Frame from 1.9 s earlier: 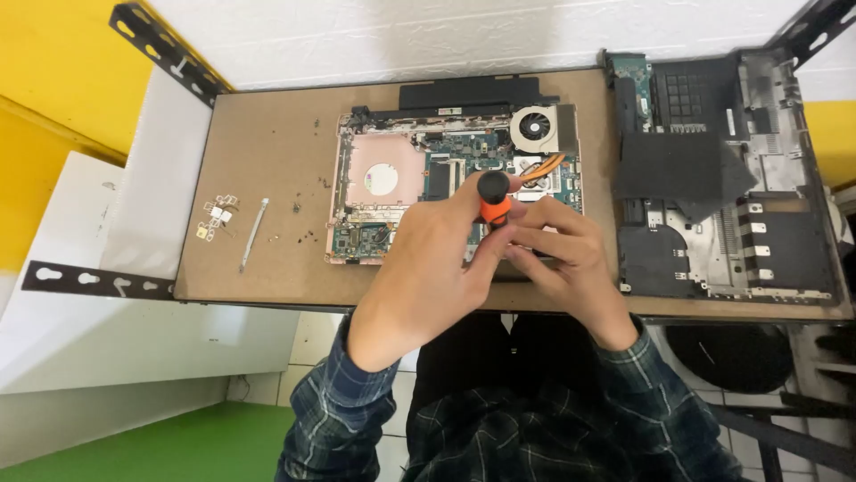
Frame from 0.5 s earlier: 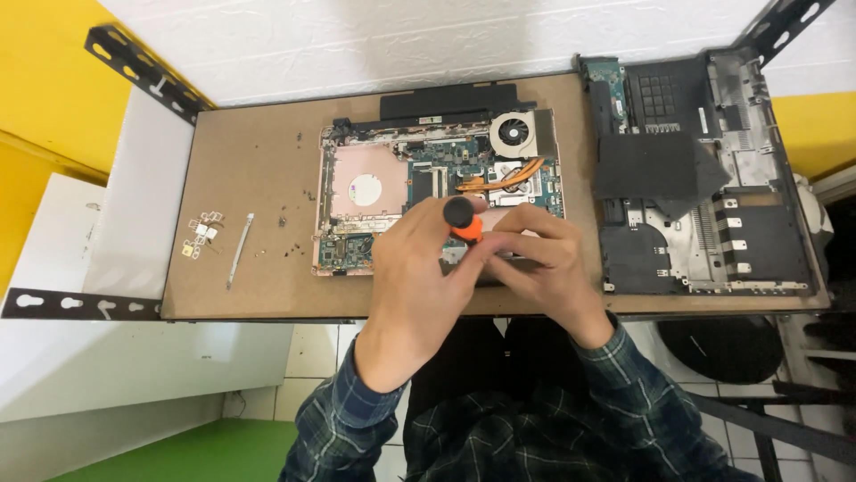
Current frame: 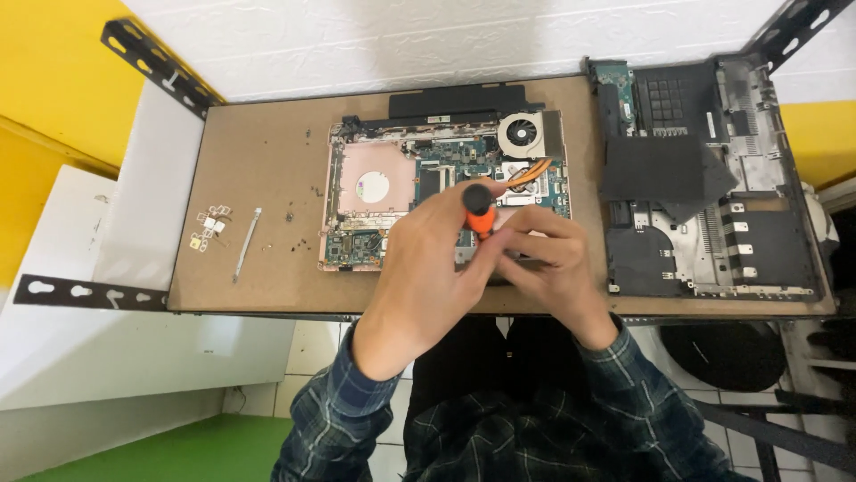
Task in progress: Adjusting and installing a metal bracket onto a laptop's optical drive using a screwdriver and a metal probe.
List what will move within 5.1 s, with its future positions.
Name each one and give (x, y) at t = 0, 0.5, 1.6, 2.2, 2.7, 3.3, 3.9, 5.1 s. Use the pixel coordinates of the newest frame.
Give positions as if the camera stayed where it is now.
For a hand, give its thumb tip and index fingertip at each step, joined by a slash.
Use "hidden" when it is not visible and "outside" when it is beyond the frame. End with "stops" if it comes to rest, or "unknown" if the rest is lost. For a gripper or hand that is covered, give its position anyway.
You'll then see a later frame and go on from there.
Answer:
orange and black screwdriver: (481, 218) (480, 213) (485, 198) (467, 207) (332, 225) (406, 276) (394, 274) (421, 273)
silver laptop optical drive: (512, 260) (511, 259) (518, 259) (510, 268) (500, 270) (491, 314) (501, 294) (528, 272)
left hand: (506, 227)/(508, 188) (498, 230)/(478, 234) (497, 227)/(483, 235) (481, 232)/(478, 228) (356, 235)/(356, 228) (458, 274)/(454, 271) (434, 270)/(450, 266) (458, 277)/(462, 274)
right hand: (488, 241)/(491, 243) (484, 246)/(487, 240) (484, 248)/(487, 241) (486, 272)/(489, 229) (516, 258)/(534, 232) (509, 297)/(518, 228) (552, 303)/(541, 256) (554, 291)/(559, 252)

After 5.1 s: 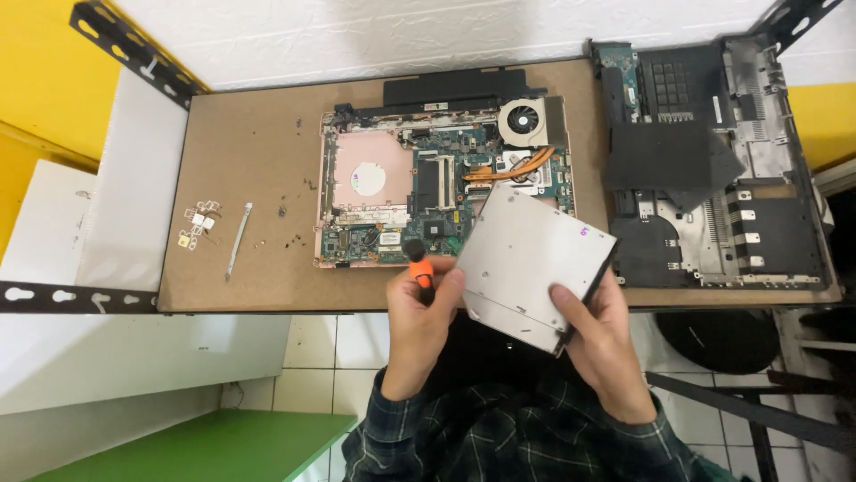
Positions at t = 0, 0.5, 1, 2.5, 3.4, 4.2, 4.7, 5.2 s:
orange and black screwdriver: (421, 272) (447, 276) (255, 267) (282, 272) stops
silver laptop optical drive: (532, 269) (544, 269) (531, 263) (524, 261) (532, 260) (521, 313) (532, 321) (567, 290)
long thin metal bracket: (237, 240) (237, 240) (237, 240) (224, 215) (414, 229) (420, 297) (391, 289) (428, 297)
left hand: (460, 275)/(464, 271) (479, 298)/(472, 263) (262, 280)/(256, 258) (224, 235)/(224, 228) (413, 248)/(405, 220) (463, 302)/(413, 227) (454, 294)/(465, 260) (484, 292)/(484, 261)
right hand: (560, 288)/(564, 248) (565, 262)/(577, 221) (557, 258)/(563, 218) (550, 247)/(558, 210) (571, 257)/(578, 219) (573, 306)/(600, 210) (645, 411)/(569, 250) (559, 330)/(629, 223)

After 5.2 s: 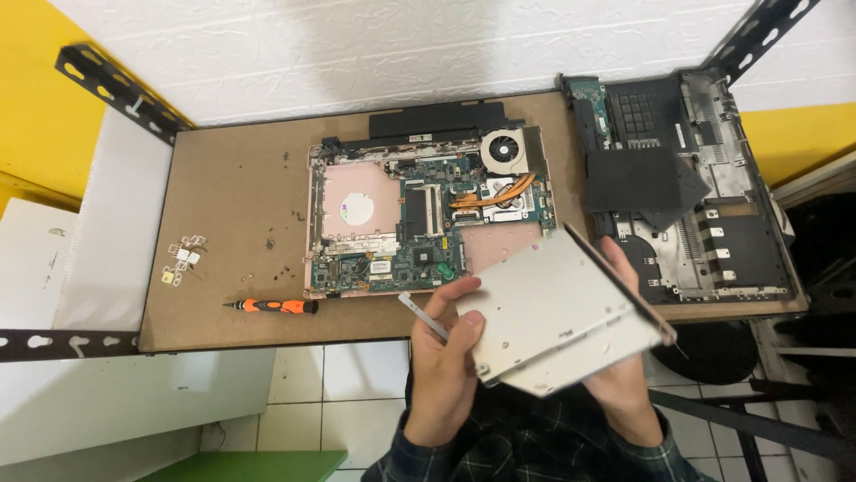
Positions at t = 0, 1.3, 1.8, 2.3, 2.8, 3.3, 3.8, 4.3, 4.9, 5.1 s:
silver laptop optical drive: (559, 311) (534, 277) (507, 283) (499, 280) stops
long thin metal bracket: (432, 324) hidden (382, 285) (401, 292) (422, 299) (420, 299) (418, 298) (425, 306) (417, 289) (419, 289)
left hand: (480, 316)/(478, 285) (449, 310)/(432, 251) (378, 290)/(392, 268) (395, 294)/(401, 291) (419, 297)/(420, 294) (413, 302)/(417, 300) (409, 303)/(415, 300) (421, 302)/(420, 304) (403, 294)/(418, 281) (405, 295)/(420, 281)
right hand: (554, 350)/(612, 244) (564, 303)/(600, 241) (534, 297)/(559, 257) (525, 296)/(537, 259) stops

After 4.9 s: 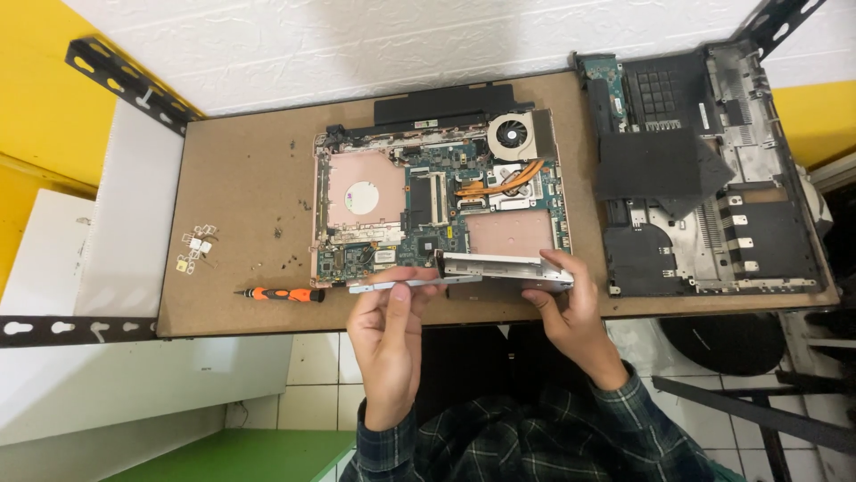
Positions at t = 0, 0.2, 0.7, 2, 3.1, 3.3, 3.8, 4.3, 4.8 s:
long thin metal bracket: (415, 283) (417, 283) (415, 291) (521, 274) (478, 280) (511, 278) (528, 278) (528, 272) (520, 271)
left hand: (400, 288)/(416, 275) (402, 289)/(418, 275) (404, 290)/(403, 275) (500, 277)/(512, 276) (467, 291)/(480, 276) (494, 292)/(501, 276) (512, 279)/(518, 280) (520, 275)/(522, 289) (525, 275)/(529, 284)
right hand: (530, 289)/(547, 252) (530, 290)/(546, 252) (530, 290)/(546, 251) (532, 293)/(565, 263) (532, 294)/(571, 260) (534, 293)/(568, 260) (534, 292)/(563, 260) (533, 291)/(565, 263) (525, 289)/(559, 272)

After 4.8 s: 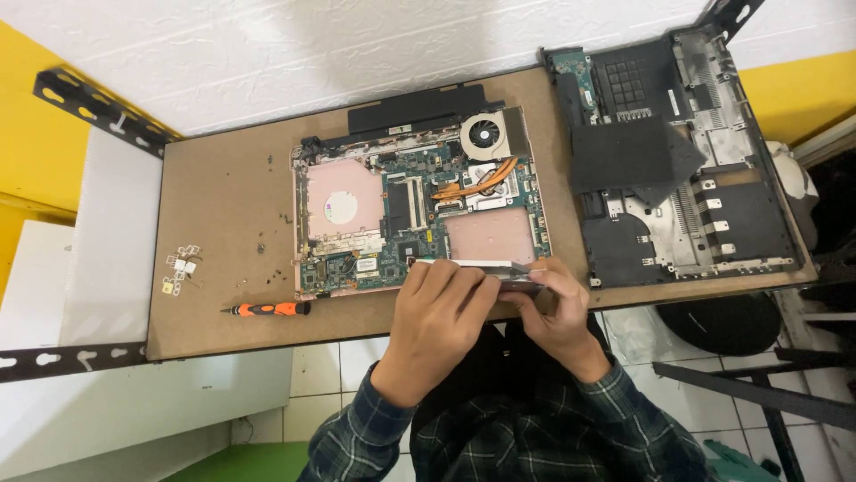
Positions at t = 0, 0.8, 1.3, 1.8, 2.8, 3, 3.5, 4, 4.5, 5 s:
long thin metal bracket: (492, 273) (490, 274) (494, 276) (491, 278) (479, 278) stops
left hand: (493, 278)/(497, 286) (487, 283)/(492, 283) (502, 287)/(504, 285) (497, 291)/(505, 289) (428, 281)/(430, 284) (418, 280)/(421, 278) (424, 287)/(421, 251) (428, 290)/(422, 254) stops
right hand: (503, 289)/(534, 270) (506, 289)/(548, 259) (506, 292)/(552, 262) (500, 294)/(546, 263) (503, 291)/(528, 281) (502, 292)/(525, 282) (502, 291)/(528, 282) (499, 291)/(535, 281) (500, 291)/(528, 282) (500, 290)/(519, 284)

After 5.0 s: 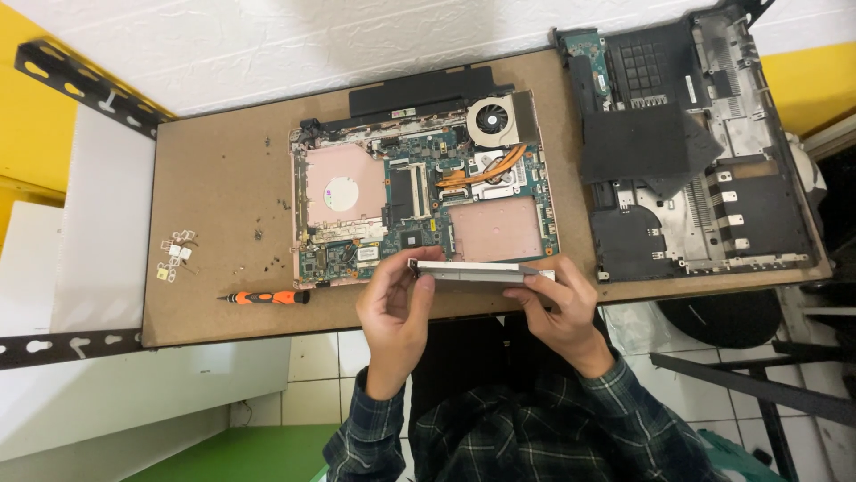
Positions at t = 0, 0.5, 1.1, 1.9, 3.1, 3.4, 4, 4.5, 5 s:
right hand: (507, 283)/(527, 277) (506, 286)/(529, 279) (503, 286)/(535, 288) (505, 285)/(537, 286) (508, 288)/(546, 283) (508, 289)/(565, 274) (505, 292)/(556, 289) (503, 288)/(570, 290) (501, 292)/(509, 272)

